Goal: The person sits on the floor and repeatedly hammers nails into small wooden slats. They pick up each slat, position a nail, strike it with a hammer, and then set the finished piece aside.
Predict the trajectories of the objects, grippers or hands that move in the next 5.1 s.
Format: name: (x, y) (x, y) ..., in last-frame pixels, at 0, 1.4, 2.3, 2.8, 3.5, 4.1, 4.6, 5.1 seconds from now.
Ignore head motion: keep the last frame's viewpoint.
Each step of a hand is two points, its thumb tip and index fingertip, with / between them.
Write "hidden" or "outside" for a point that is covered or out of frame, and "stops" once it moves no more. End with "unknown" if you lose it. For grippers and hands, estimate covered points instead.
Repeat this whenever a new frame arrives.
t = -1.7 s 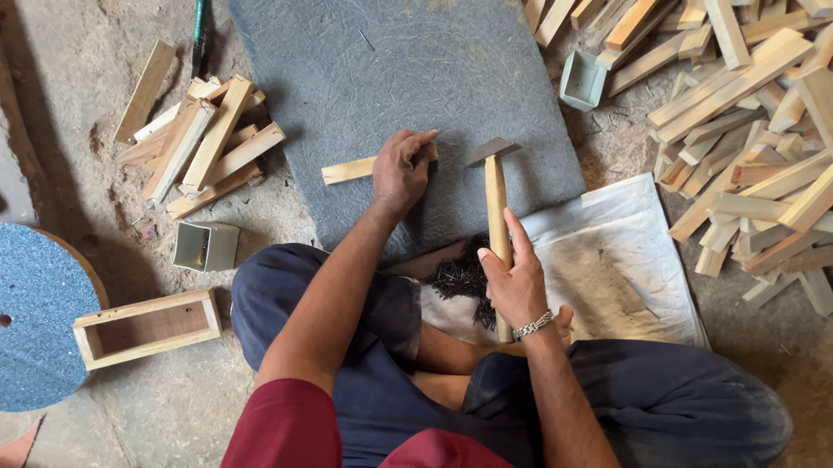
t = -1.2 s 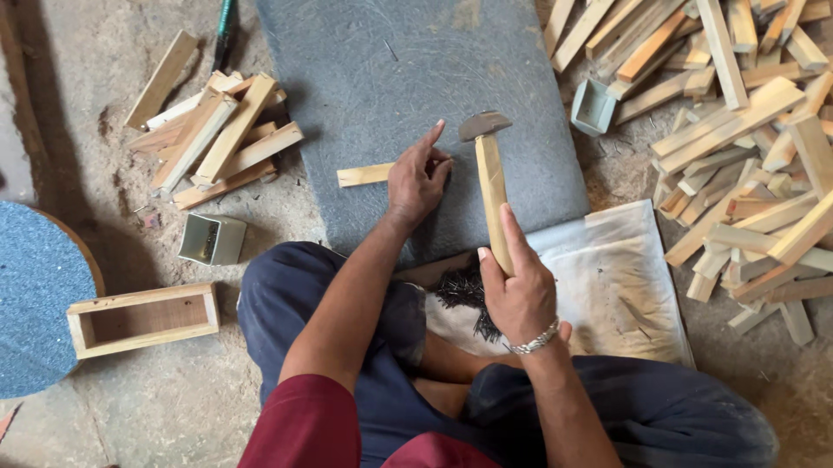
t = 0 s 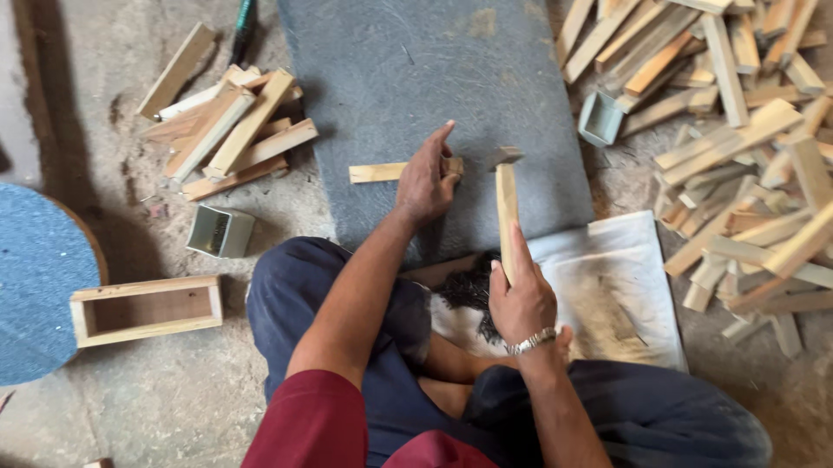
wooden-handled hammer: (508, 208) (497, 234) (506, 269) (490, 218) (500, 228) (534, 257) (495, 245) (521, 256)
tan wooden slat: (401, 170) (223, 100) stops
pale wooden slat: (698, 147) (790, 131) (428, 183) (414, 184) (414, 184) (414, 184) (414, 184) (403, 178)
left hand: (455, 183)/(450, 129) (720, 162)/(706, 149) (403, 177)/(402, 175) (473, 304)/(475, 299) (480, 320)/(483, 312) (473, 288)/(472, 283) (442, 207)/(442, 202) (459, 159)/(464, 152)
right hand: (493, 266)/(518, 224) (488, 289)/(505, 261) (490, 294)/(512, 265) (477, 270)/(505, 225) (485, 283)/(514, 239) (512, 289)/(543, 253) (484, 284)/(506, 244) (529, 281)/(517, 268)

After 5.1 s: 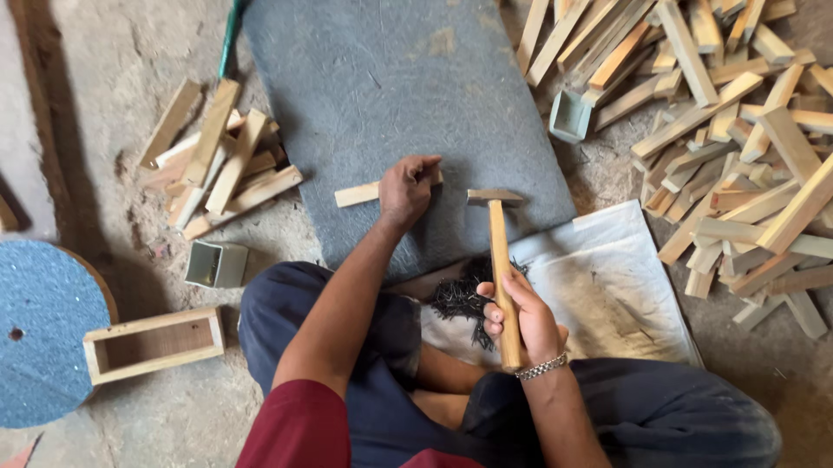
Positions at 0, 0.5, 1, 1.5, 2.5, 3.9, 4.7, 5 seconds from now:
wooden-handled hammer: (500, 254) (492, 253) (458, 209) (464, 211) (496, 239) (477, 228) (502, 229) (504, 228)
pale wooden slat: (380, 190) (377, 188) (374, 190) (376, 191) (404, 194) (384, 188) (384, 188) (378, 193)
left hand: (433, 167)/(437, 159) (434, 170)/(440, 161) (435, 179)/(417, 131) (436, 180)/(414, 128) (413, 136)/(407, 128) (470, 313)/(468, 305) (425, 189)/(429, 187) (431, 167)/(430, 160)
right hand: (510, 276)/(498, 266) (488, 292)/(484, 272) (461, 262)/(487, 225) (471, 269)/(499, 233) (486, 293)/(502, 272) (475, 282)/(494, 252) (496, 283)/(515, 258) (495, 281)/(516, 258)

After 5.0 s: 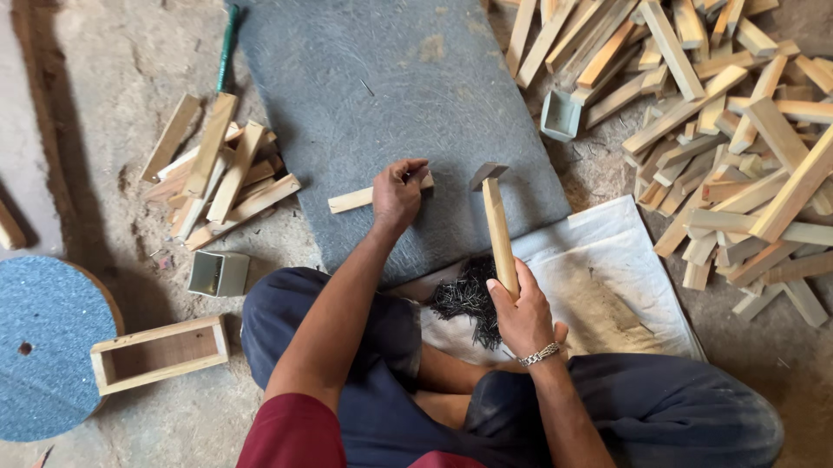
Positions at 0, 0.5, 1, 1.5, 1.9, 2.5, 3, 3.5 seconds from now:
wooden-handled hammer: (498, 227) (500, 225) (480, 209) (472, 191) (471, 195) (493, 229) (497, 254) (480, 237)
pale wooden slat: (374, 195) (376, 193) (375, 191) (372, 194) (370, 196) (375, 195) (273, 140) (291, 123)
left hand: (425, 168)/(424, 161) (429, 166)/(429, 162) (433, 178)/(434, 161) (435, 180)/(410, 137) (434, 184)/(404, 136) (431, 189)/(418, 150) (282, 153)/(259, 115) (641, 170)/(639, 138)
right hand: (491, 280)/(512, 256) (492, 279)/(512, 254) (480, 274)/(499, 243) (470, 265)/(496, 228) (474, 269)/(498, 232) (482, 288)/(506, 262) (481, 290)/(478, 290) (466, 297)/(467, 294)

